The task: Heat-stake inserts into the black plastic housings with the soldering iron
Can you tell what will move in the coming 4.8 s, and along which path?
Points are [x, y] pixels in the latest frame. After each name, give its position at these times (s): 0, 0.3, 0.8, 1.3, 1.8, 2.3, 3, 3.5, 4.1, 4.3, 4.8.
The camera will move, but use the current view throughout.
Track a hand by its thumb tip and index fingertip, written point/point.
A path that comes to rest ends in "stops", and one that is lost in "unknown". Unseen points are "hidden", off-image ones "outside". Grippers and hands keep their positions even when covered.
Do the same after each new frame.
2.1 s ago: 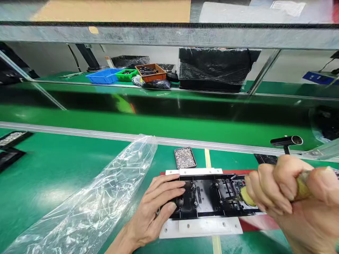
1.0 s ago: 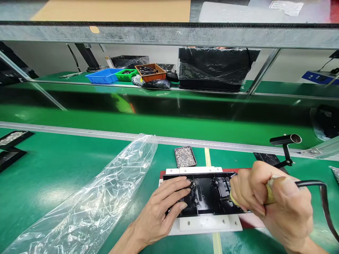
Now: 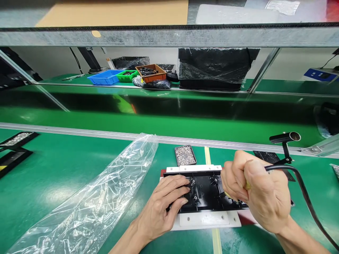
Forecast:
right hand: [246, 155]/[247, 190] [243, 158]/[245, 189] [243, 159]/[245, 188] [242, 159]/[245, 188] [243, 157]/[244, 187] [241, 159]/[243, 187] [241, 159]/[241, 187] [241, 160]/[243, 188] [245, 163]/[245, 191] [245, 163]/[247, 191] [243, 165]/[245, 193]

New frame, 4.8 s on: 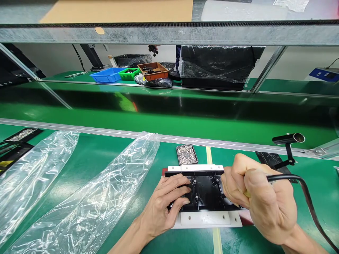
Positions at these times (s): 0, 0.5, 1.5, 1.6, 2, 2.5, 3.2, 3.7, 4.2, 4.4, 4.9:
yellow-handled soldering iron: [240, 190] [239, 193] [275, 191] [273, 190] [262, 191] [254, 188] [252, 190] [250, 193] stops
right hand: [248, 167]/[249, 195] [247, 173]/[247, 199] outside/[317, 198] [338, 158]/[310, 201] [301, 162]/[284, 197] [277, 161]/[269, 195] [275, 164]/[269, 199] [273, 171]/[268, 203] [274, 172]/[267, 204] [280, 177]/[268, 205] [275, 173]/[266, 203]

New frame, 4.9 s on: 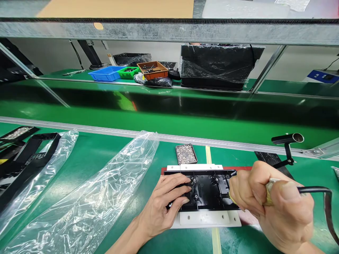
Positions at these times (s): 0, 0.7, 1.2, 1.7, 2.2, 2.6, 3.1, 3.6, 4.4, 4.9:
yellow-handled soldering iron: [250, 193] [276, 194] [262, 190] [255, 192] [253, 194] [263, 198] [284, 166] [279, 159] [259, 167] [252, 165]
right hand: [276, 172]/[266, 202] [329, 167]/[304, 205] [296, 163]/[280, 196] [284, 169]/[271, 202] [285, 174]/[270, 205] [300, 178]/[283, 212] [318, 123]/[292, 165] [308, 120]/[286, 156] [277, 137]/[265, 171] [257, 135]/[250, 165]

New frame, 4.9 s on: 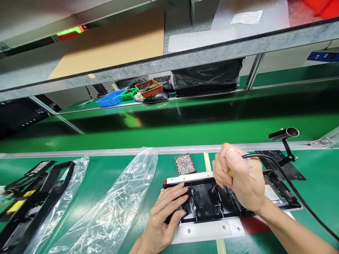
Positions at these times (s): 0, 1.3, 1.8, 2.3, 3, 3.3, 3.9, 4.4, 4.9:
yellow-handled soldering iron: [226, 173] [223, 174] [215, 178] stops
right hand: [224, 145]/[229, 172] [214, 149]/[224, 174] [215, 147]/[225, 173] [220, 144]/[225, 171] [222, 145]/[225, 172] [219, 146]/[226, 174] [218, 151]/[227, 177] [219, 145]/[227, 172] [215, 146]/[226, 175]

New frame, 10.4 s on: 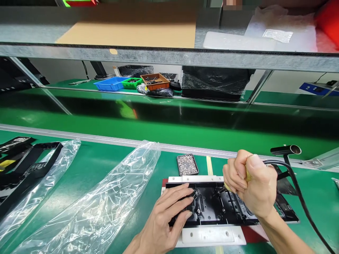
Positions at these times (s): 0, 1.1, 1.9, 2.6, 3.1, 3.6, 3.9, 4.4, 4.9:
yellow-handled soldering iron: [237, 179] [245, 179] [246, 178] [245, 180] [244, 180] [244, 179] [243, 179] [241, 180] [240, 180]
left hand: [186, 210]/[196, 199] [184, 209]/[194, 200] [184, 210]/[194, 201] [191, 205]/[203, 193] [306, 188]/[269, 145] [276, 163]/[264, 172] [265, 163]/[261, 173] [263, 163]/[259, 172] [263, 165]/[260, 173]
right hand: [246, 151]/[247, 180] [249, 153]/[245, 177] [249, 152]/[245, 179] [246, 153]/[242, 178] [238, 157]/[235, 179] [244, 154]/[239, 176] [243, 157]/[244, 181] [242, 157]/[237, 179] [233, 158]/[239, 179]

